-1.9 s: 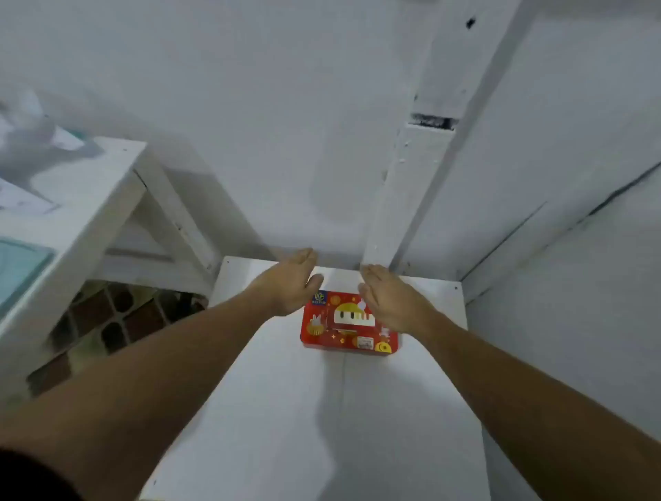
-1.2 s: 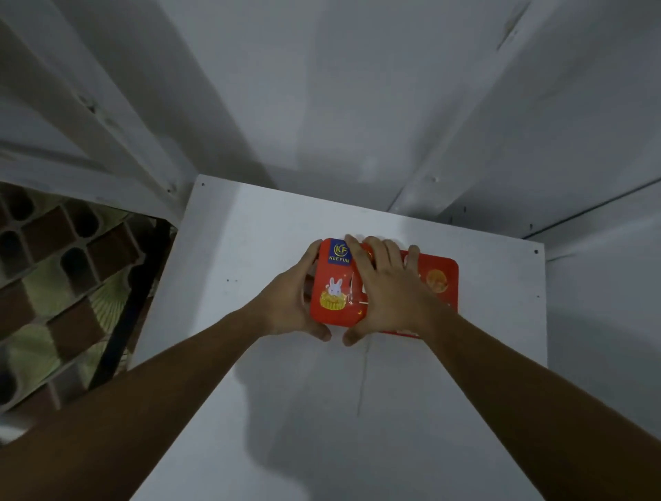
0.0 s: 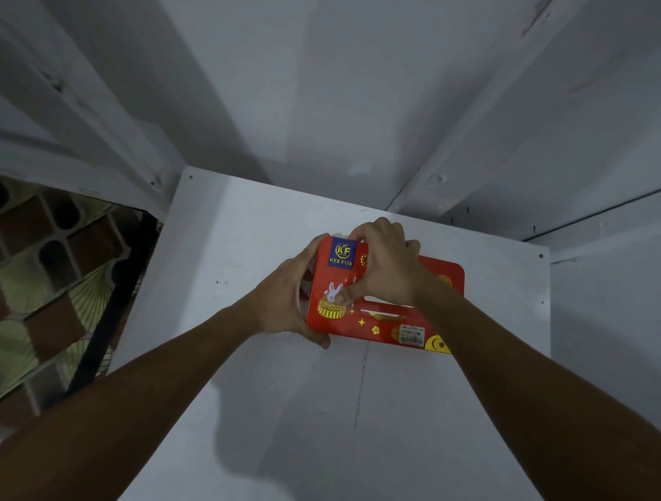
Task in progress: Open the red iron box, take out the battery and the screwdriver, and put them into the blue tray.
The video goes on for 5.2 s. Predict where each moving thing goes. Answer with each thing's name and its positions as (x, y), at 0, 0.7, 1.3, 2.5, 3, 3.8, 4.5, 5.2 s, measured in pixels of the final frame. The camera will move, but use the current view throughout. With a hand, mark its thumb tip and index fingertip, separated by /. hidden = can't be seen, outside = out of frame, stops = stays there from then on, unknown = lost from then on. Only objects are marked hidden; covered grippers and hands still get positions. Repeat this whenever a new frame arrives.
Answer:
red tin lid: (385, 295) (401, 322) (389, 435) (378, 426) stops
red tin box base: (379, 297) (377, 288) (396, 314) (409, 307) stops
large bunch of assorted batteries: hidden hidden (369, 296) (369, 296) (373, 298) (376, 310) (377, 315) (382, 322)
left hand: (337, 332)/(336, 248) (338, 332)/(335, 242) (330, 335)/(327, 243) (348, 315)/(342, 249) (344, 301)/(360, 258) (353, 325)/(359, 293) (360, 327)/(362, 309) (371, 328)/(363, 317)
right hand: (328, 285)/(345, 234) (375, 282)/(354, 250) (361, 390)/(336, 367) (387, 320)/(397, 271) (376, 329)/(384, 268) (382, 332)/(373, 293) (395, 336)/(381, 314) (405, 335)/(384, 327)

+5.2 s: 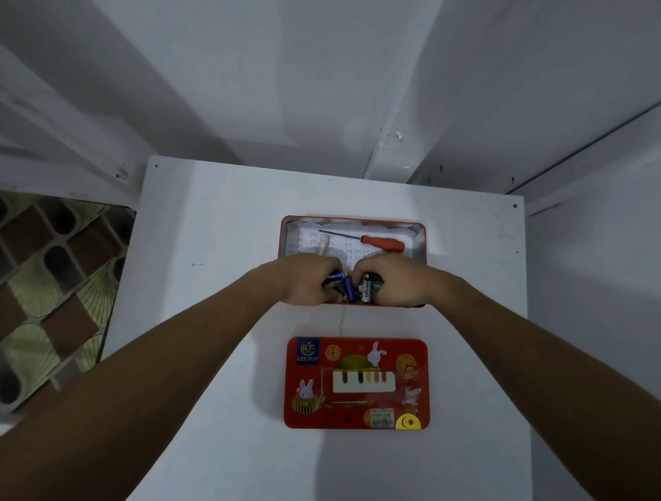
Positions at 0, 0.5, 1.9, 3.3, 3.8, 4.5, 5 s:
large bunch of assorted batteries: (352, 286) (353, 285) (352, 296) (354, 294) (355, 292) (361, 276) (374, 264)
left hand: (342, 293)/(335, 284) (350, 297)/(340, 284) (338, 304)/(329, 305) (340, 296)/(327, 296) (339, 293)/(330, 291) (339, 275)/(334, 274) (338, 263)/(342, 262)
right hand: (376, 296)/(354, 291) (374, 296)/(352, 290) (389, 314)/(353, 298) (375, 317)/(359, 306) (378, 318)/(359, 307) (374, 307)/(355, 286) (376, 294)/(362, 265)

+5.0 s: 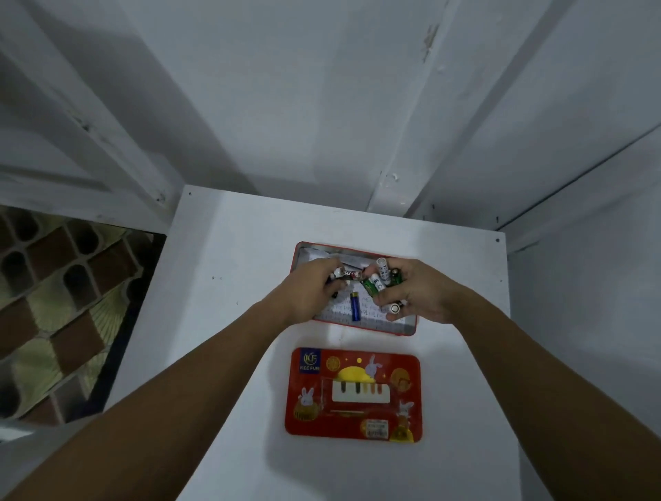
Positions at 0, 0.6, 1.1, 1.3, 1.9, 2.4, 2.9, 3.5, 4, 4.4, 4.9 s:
large bunch of assorted batteries: (372, 280) (204, 156) hidden outside outside outside outside outside outside hidden hidden
left hand: (341, 278)/(345, 278) (133, 182)/(104, 201) unknown
right hand: (373, 305)/(362, 280) (240, 226)/(187, 165) unknown

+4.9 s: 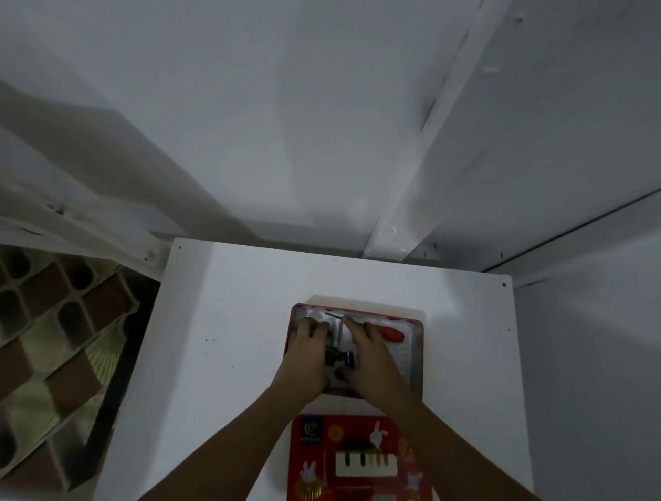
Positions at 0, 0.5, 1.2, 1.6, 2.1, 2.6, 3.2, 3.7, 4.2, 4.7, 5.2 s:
small bunch of green and blue batteries: (339, 356) (341, 355) (342, 354) (347, 354) (363, 349) (342, 339) (356, 342) (363, 365) (346, 366) (335, 346) (310, 364)
red-handled screwdriver: (374, 329) (374, 329) (374, 329) (374, 329) (374, 329) (366, 326) (348, 341) (320, 336) (291, 327) stops
left hand: (333, 365)/(330, 319) (328, 354)/(333, 333) (335, 360)/(339, 338) (343, 352)/(343, 341) (342, 336)/(339, 333) (341, 340)/(345, 337) (348, 331)/(347, 345) (316, 314)/(324, 324) (290, 320)/(292, 331) (288, 321)/(290, 333) (281, 327)/(283, 337)
right hand: (336, 368)/(343, 314) (337, 372)/(336, 325) (342, 368)/(339, 335) (367, 366)/(350, 344) (370, 353)/(359, 339) (375, 333)/(372, 328) (352, 344)/(354, 349) (348, 339)/(345, 337) (336, 346)/(331, 344) (327, 353)/(324, 345) (315, 372)/(296, 358)

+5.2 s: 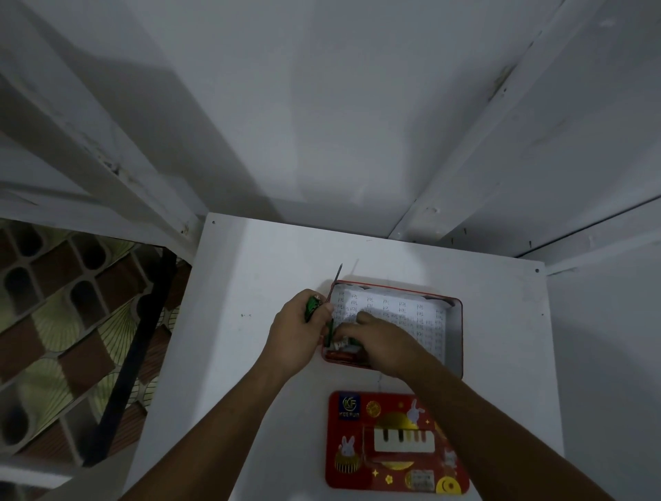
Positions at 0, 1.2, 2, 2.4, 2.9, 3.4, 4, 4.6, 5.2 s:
small bunch of green and blue batteries: (349, 341) (342, 324) (369, 327) (356, 329) (374, 330) (400, 330) hidden outside outside
red-handled screwdriver: (329, 304) (329, 300) (328, 301) (328, 300) (328, 300) (328, 290) hidden hidden outside
right hand: (353, 349)/(333, 335) (332, 330)/(329, 321) (365, 313)/(356, 310) (348, 342)/(336, 323) (355, 323)/(357, 317) (371, 321)/(354, 294) unknown

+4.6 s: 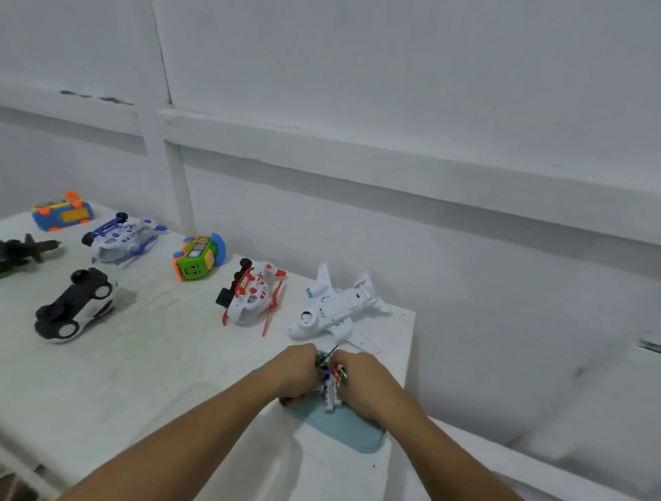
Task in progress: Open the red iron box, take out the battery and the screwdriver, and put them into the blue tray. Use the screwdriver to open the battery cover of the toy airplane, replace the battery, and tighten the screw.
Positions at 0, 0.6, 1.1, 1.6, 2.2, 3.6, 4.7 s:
small bunch of green and blue batteries: (333, 368) (341, 391) (342, 398) (350, 399) (352, 402) (358, 408) (358, 408)
red-handled screwdriver: (319, 366) (329, 372) (325, 369) (323, 373) (321, 375) (307, 385) (307, 385)
white toy airplane: (336, 309) (336, 309) (336, 309) (336, 309) (336, 309) (334, 308) (302, 292)
left hand: (317, 369)/(313, 372) (323, 394)/(326, 371) (320, 412)/(332, 369) (324, 413)/(335, 361) (336, 401)/(332, 357) (311, 319)/(321, 279) (291, 319)/(279, 265)
right hand: (344, 379)/(331, 367) (336, 411)/(332, 370) (333, 426)/(335, 368) (336, 422)/(340, 368) (345, 406)/(351, 371) (324, 319)/(338, 305) (309, 334)/(330, 297)

